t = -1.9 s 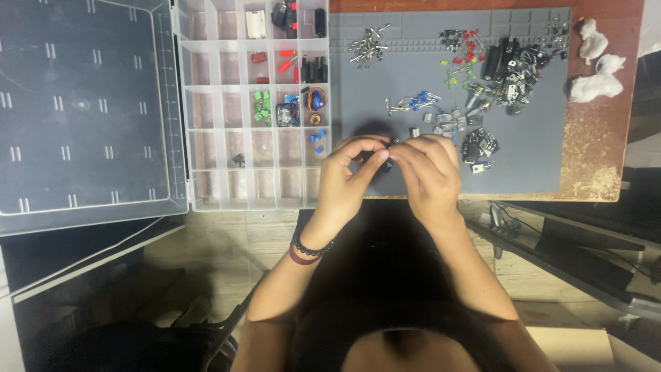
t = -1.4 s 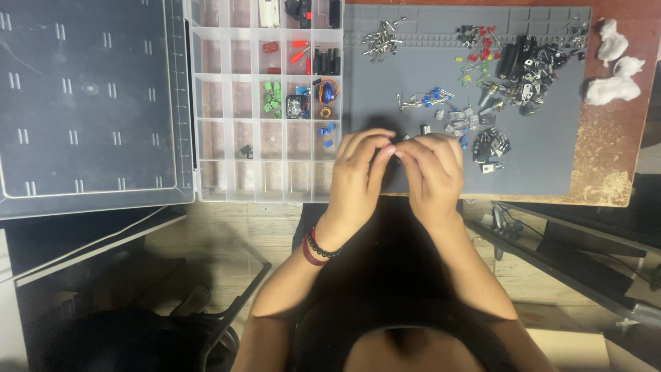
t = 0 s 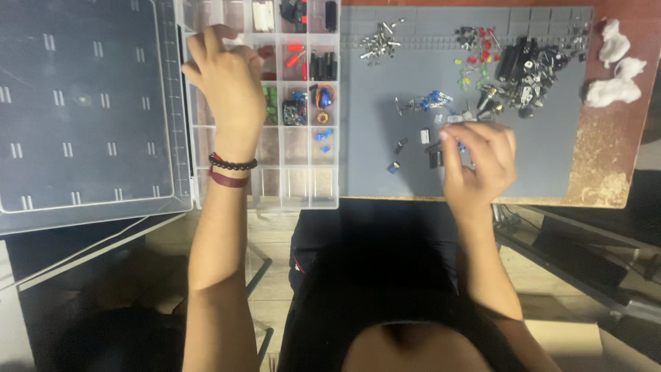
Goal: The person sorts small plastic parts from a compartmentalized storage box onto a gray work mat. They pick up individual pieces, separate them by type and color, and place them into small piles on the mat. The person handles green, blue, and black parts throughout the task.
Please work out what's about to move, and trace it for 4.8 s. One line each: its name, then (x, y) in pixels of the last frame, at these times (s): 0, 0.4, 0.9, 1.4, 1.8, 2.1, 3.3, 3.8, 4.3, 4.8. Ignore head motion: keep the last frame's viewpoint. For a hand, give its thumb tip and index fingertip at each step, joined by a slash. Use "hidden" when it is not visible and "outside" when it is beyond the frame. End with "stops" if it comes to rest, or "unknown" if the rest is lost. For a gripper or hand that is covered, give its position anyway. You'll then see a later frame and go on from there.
left hand: (259, 63)/(256, 66) (254, 69)/(259, 68) (326, 82)/(319, 84) (444, 171)/(442, 161) (436, 165)/(435, 157) (432, 160)/(434, 153) (397, 138)/(403, 139) (400, 145)/(404, 153) (399, 142)/(402, 146) (410, 144)/(410, 143)
right hand: (448, 128)/(446, 130) (488, 134)/(485, 132) (467, 151)/(479, 136) (465, 146)/(469, 144) (473, 144)/(478, 145) (464, 149)/(474, 147) (413, 131)/(413, 122) (406, 140)/(406, 138) (406, 136)/(405, 138) (418, 136)/(416, 138)

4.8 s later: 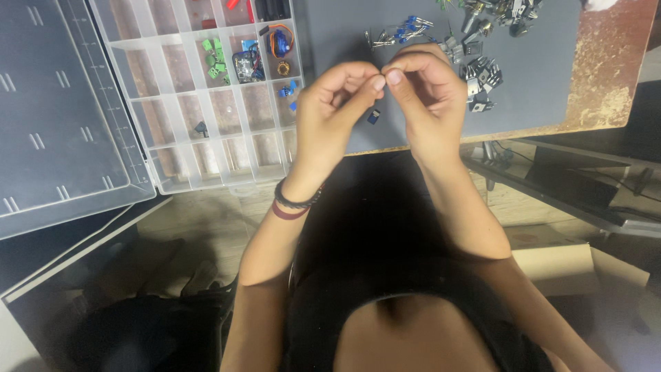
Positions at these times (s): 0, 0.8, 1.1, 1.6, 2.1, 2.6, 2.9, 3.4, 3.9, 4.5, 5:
small reddish capacitor with wire leads: (383, 74) (386, 86) (391, 86) (386, 88) (387, 92) (379, 101) (353, 104) hidden hidden hidden hidden
left hand: (381, 82)/(381, 80) (380, 92)/(385, 94) (387, 98)/(384, 94) (361, 82)/(378, 93) (376, 115)/(386, 98) (375, 111)/(376, 112) (346, 106)/(355, 103) (246, 41)/(255, 45) outside (418, 62)/(415, 55) (440, 82)/(442, 77)
right hand: (389, 70)/(387, 73) (389, 84)/(391, 86) (395, 80)/(396, 85) (392, 81)/(388, 84) (394, 87)/(384, 96) (382, 97)/(384, 96) (356, 100)/(361, 100) (374, 63)/(368, 71) (460, 36)/(459, 48) (453, 88)/(467, 75) (463, 83)/(468, 85)

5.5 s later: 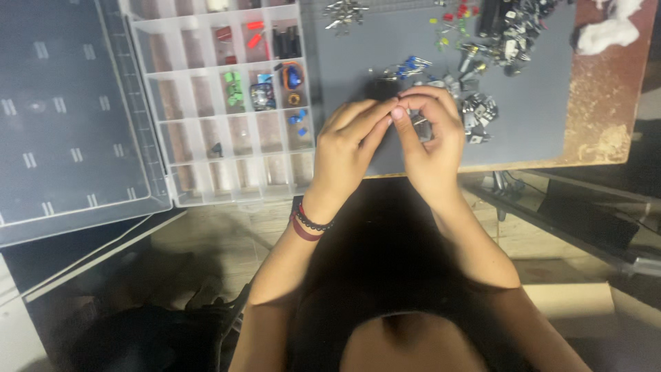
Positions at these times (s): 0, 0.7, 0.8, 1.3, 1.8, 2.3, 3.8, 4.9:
small blue capacitor: (414, 109) (353, 104) (357, 112) (366, 116) (373, 117) (375, 119) hidden hidden
left hand: (390, 118)/(397, 105) (342, 107)/(353, 102) (347, 114)/(353, 112) (355, 116)/(361, 115) (361, 120)/(367, 111) (366, 120)/(368, 116) (289, 118)/(286, 116) (376, 134)/(375, 131)
right hand: (398, 104)/(397, 107) (352, 111)/(348, 95) (349, 117)/(344, 101) (357, 116)/(365, 113) (368, 115)/(372, 112) (374, 119)/(373, 115) (399, 117)/(394, 127) (438, 114)/(443, 106)

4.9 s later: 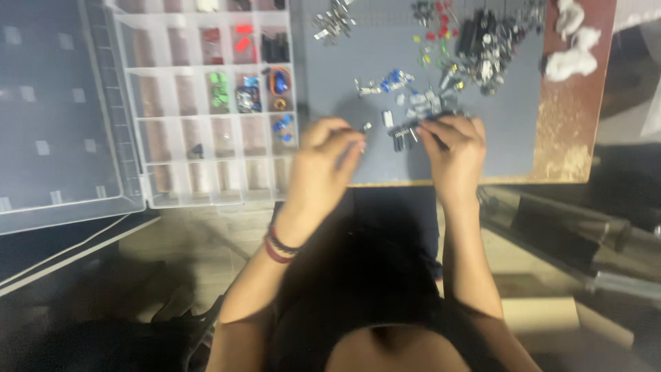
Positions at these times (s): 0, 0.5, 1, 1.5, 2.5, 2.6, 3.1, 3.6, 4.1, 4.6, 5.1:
small blue capacitor: hidden (423, 123) (399, 129) (370, 135) (370, 148) (369, 153) (357, 150) (361, 155) (365, 163) (361, 161) (360, 161)
left hand: (360, 145)/(359, 142) (373, 144)/(374, 141) (379, 143)/(380, 128) (367, 135)/(367, 130) (368, 146)/(371, 139) (368, 149)/(372, 142) (356, 151)/(360, 147) (355, 155)/(358, 156) (360, 162)/(357, 168) stops
right hand: (420, 129)/(424, 122) (428, 128)/(434, 128) (385, 129)/(385, 124) (376, 132)/(372, 129) (368, 148)/(373, 146) (365, 150)/(371, 148) (353, 154)/(354, 151) (362, 152)/(366, 152) (367, 156)/(367, 156) (363, 160)/(366, 152) (363, 161)/(363, 156)

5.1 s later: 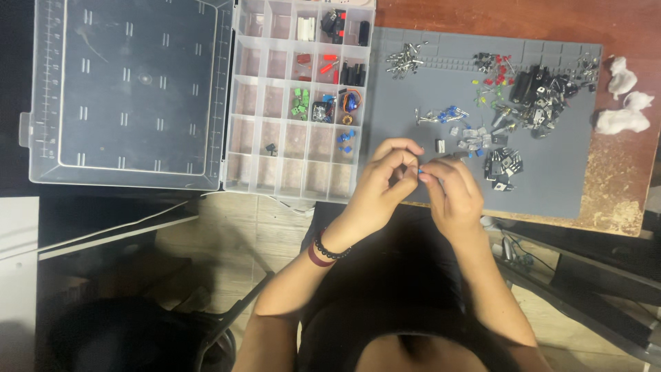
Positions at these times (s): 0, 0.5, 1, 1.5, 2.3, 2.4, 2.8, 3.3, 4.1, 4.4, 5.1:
small blue capacitor: (419, 169) (413, 168) (401, 161) hidden hidden hidden hidden hidden hidden hidden hidden
small blue capacitor: hidden hidden hidden hidden hidden hidden hidden (484, 148) (445, 149) (429, 149) (411, 154)
left hand: (415, 171)/(413, 177) (409, 168)/(408, 172) (394, 166)/(397, 160) (357, 138)/(355, 138) (418, 158)/(421, 156) (426, 161)/(430, 159) (427, 163)/(427, 162) (426, 162)/(424, 161) (433, 163)/(435, 160) (429, 163)/(427, 148) (396, 153)/(407, 151)
right hand: (422, 170)/(422, 166) (419, 164)/(416, 167) (409, 161)/(392, 172) (450, 147)/(438, 157) (486, 161)/(487, 149) (479, 159)/(484, 149) (476, 157)/(471, 147) (476, 154)/(476, 152) (472, 148)/(478, 154) (429, 152)/(433, 152) (410, 161)/(412, 158)

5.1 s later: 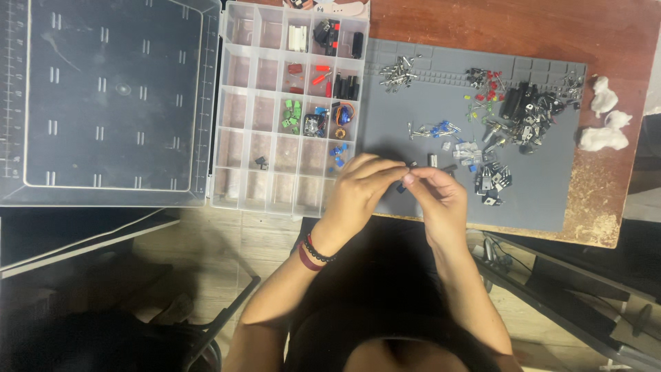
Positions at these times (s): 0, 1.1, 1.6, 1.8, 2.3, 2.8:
small blue capacitor: (409, 173) (403, 188) (409, 188) (411, 181) (417, 175) (416, 172)
left hand: (395, 173)/(407, 172) (402, 192)/(402, 189) (409, 185)/(407, 183) (410, 176)/(408, 178) (414, 170)/(415, 174) (414, 169)/(416, 168)
right hand: (407, 178)/(408, 174) (407, 191)/(404, 188) (413, 184)/(410, 183) (415, 177)/(413, 178) (424, 175)/(422, 170) (420, 170)/(418, 172)

